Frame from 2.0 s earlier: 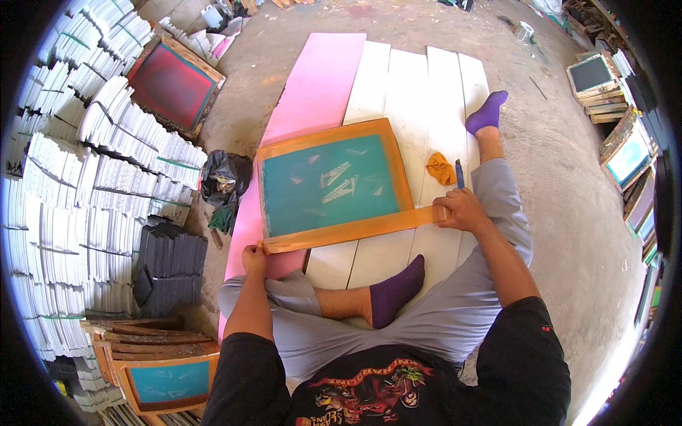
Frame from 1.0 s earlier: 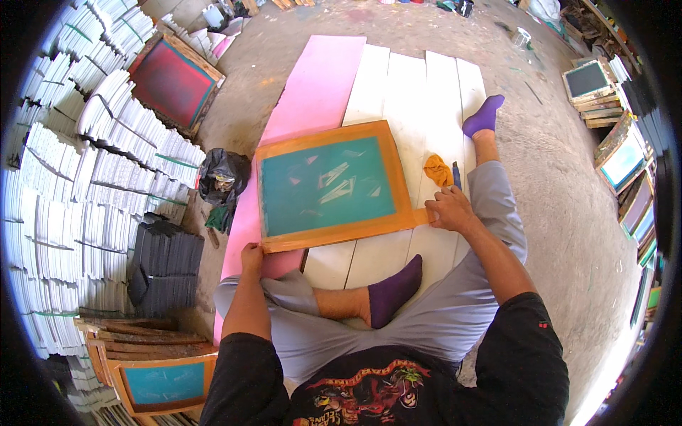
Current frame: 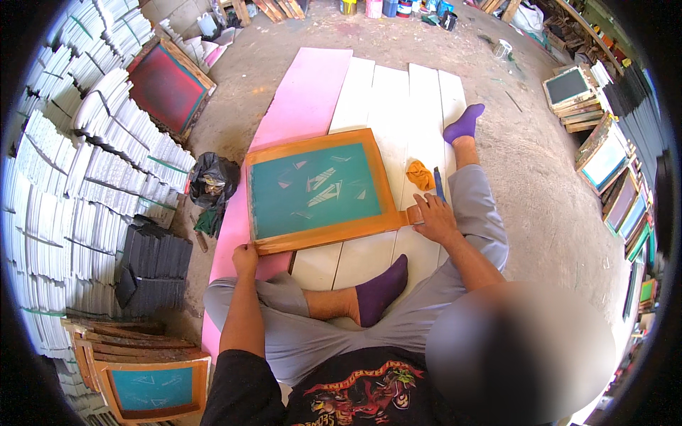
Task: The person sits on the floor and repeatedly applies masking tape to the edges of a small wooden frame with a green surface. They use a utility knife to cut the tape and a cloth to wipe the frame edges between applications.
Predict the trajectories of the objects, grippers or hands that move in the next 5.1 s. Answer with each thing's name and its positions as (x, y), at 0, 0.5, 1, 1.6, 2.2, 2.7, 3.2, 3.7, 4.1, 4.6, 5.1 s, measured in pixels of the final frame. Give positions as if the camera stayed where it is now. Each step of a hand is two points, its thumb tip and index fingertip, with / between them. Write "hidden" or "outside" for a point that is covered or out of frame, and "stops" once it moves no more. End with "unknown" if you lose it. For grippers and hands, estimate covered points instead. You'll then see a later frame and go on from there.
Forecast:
roll of brown tape: (416, 215) (421, 214) (426, 213) (423, 216) (426, 215) (427, 216) (428, 214) (438, 166) (424, 154) stops
blue utility knife: (439, 184) (439, 184) (434, 183) (459, 202) (414, 225) (413, 226) (412, 231) (417, 232) (427, 203) (433, 212) (433, 212)
left hand: (250, 240)/(249, 247) (327, 210)/(319, 199) (420, 212)/(420, 206) (418, 215)/(412, 211) (422, 216)/(415, 213) (422, 216)/(416, 212) (426, 216)/(418, 213) (434, 174)/(427, 171) (417, 169)/(415, 157) (266, 209)/(253, 203) (249, 234)/(235, 237)
right hand: (417, 228)/(418, 194) (433, 224)/(420, 191) (435, 199)/(439, 189) (455, 216)/(461, 207) (411, 251)/(414, 224) (410, 247)/(412, 225) (408, 253)/(409, 232) (411, 256)/(414, 235) (416, 232)/(418, 212) (401, 218)/(405, 219) (401, 214)/(400, 222)

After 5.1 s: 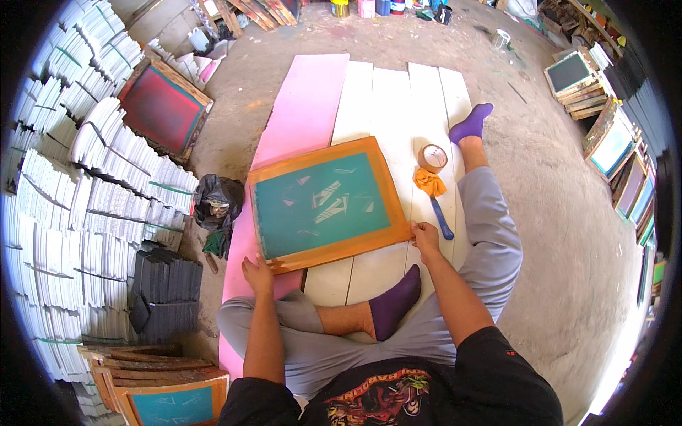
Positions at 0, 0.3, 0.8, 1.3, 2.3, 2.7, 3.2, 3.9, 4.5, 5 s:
wooden frame with green screen: (325, 204) (327, 202) (326, 204) (333, 204) (320, 196) (316, 195) (314, 190) (318, 193) stops
orange cloth: (429, 182) (429, 182) (429, 182) (429, 182) (407, 187) (400, 202) (282, 247) (296, 240) (374, 210) (390, 202)
left hand: (258, 253)/(244, 256) (262, 252)/(253, 255) (267, 252)/(260, 254) (263, 251)/(266, 256) (271, 257)/(267, 253) (272, 253)/(272, 255) (261, 245)/(273, 255) (255, 247)/(272, 256) (253, 249)/(264, 260) (255, 247)/(267, 259)
right hand: (410, 222)/(410, 229) (411, 222)/(412, 230) (410, 224)/(422, 225) (408, 218)/(409, 220) (417, 190)/(419, 184) (400, 215)/(397, 206) (292, 265)/(286, 252) (303, 270)/(300, 244) (356, 239)/(375, 212) (365, 231)/(387, 206)

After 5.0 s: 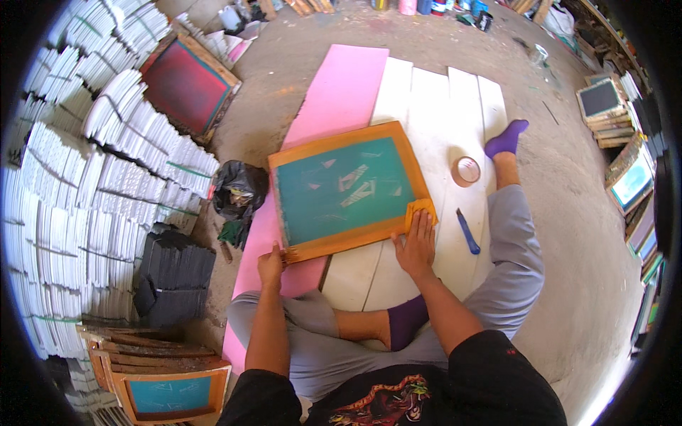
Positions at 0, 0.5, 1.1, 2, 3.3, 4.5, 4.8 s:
orange cloth: (420, 211) (293, 246) (335, 236) (426, 208) (294, 251) (389, 230) (423, 214)
left hand: (274, 240)/(284, 253) (267, 240)/(288, 251) (274, 240)/(287, 251) (277, 240)/(281, 258) (263, 240)/(286, 249) (292, 240)/(287, 239) (288, 241)/(283, 240)
right hand: (391, 237)/(416, 214) (294, 285)/(296, 252) (333, 270)/(338, 239) (415, 220)/(433, 206) (298, 277)/(291, 255) (379, 255)/(392, 230) (402, 233)/(425, 213)

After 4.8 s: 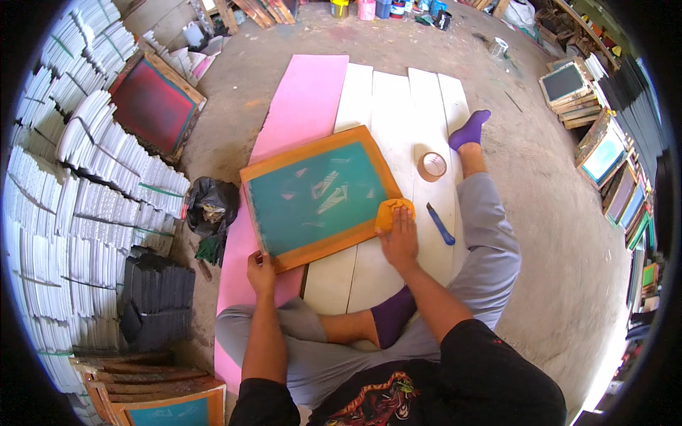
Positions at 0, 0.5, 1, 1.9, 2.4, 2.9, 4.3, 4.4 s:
orange cloth: (393, 212) (382, 218) (280, 257) (319, 246) (374, 222) (278, 258) (400, 223) (397, 225)
left hand: (263, 253)/(259, 254) (255, 249)/(262, 257) (251, 244)/(265, 252) (252, 247)/(262, 254) (253, 246)/(262, 255) (252, 244)/(267, 252) (254, 226)/(249, 238) (254, 220)/(249, 229)
right hand: (375, 234)/(395, 212) (364, 243)/(384, 216) (278, 299)/(274, 266) (314, 282)/(323, 248) (355, 258)/(372, 225) (279, 301)/(270, 269) (394, 235)/(406, 222) (394, 236)/(404, 225)

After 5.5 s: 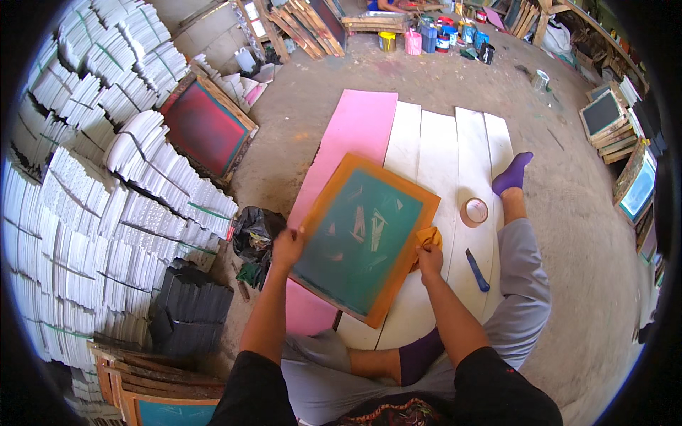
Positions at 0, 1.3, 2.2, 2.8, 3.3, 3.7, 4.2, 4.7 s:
roll of brown tape: (474, 212) (474, 212) (466, 224) (456, 254) (434, 269) (394, 299) (326, 279) (324, 283)
orange cloth: (427, 240) (437, 260) (446, 291) (446, 291) (446, 291) (443, 272) (463, 216) (463, 216)
left hand: (302, 229)/(296, 234) (306, 279)/(305, 279) (363, 259)/(353, 245) (445, 277)/(432, 250) (416, 272)/(409, 267) (379, 285)/(373, 286) (305, 273)/(307, 273) (304, 275)/(307, 274)
right hand: (421, 248)/(422, 251) (444, 274)/(442, 272) (474, 246)/(476, 238) (467, 278)/(471, 267) (449, 281)/(449, 264) (444, 279)/(443, 266) (426, 257)/(429, 254) (425, 261)/(428, 260)

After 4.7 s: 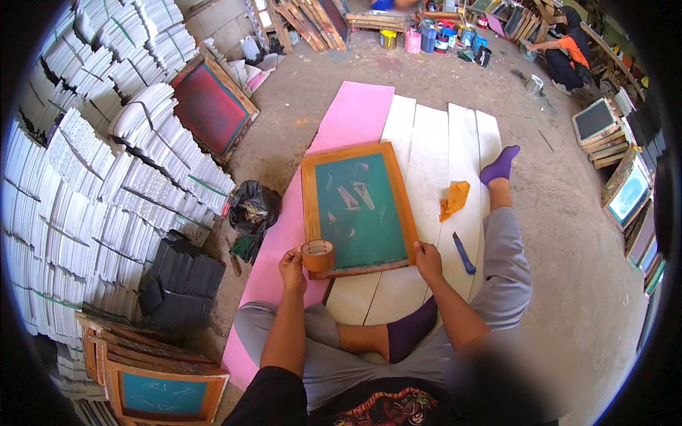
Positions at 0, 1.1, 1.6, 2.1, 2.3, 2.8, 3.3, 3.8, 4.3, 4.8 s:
roll of brown tape: (318, 256) (391, 250) (410, 243) (409, 253) (425, 253) (455, 260) (450, 252) (448, 259) (446, 263) (447, 264)
left hand: (299, 248)/(301, 248) (371, 235)/(368, 236) (384, 230)/(381, 230) (361, 245)/(360, 247) (335, 247)/(334, 251) (300, 269)/(301, 274) (295, 264)/(296, 268) (295, 268)/(297, 273) (300, 270)/(302, 273) (302, 273)/(304, 278)
right hand: (416, 242)/(419, 243) (391, 263)/(401, 238) (411, 256)/(416, 228) (418, 266)/(407, 240) (430, 264)/(421, 241) (456, 272)/(452, 253) (443, 266)/(446, 245) (444, 274)/(445, 251) (441, 263)/(443, 257) (442, 259)/(444, 258)

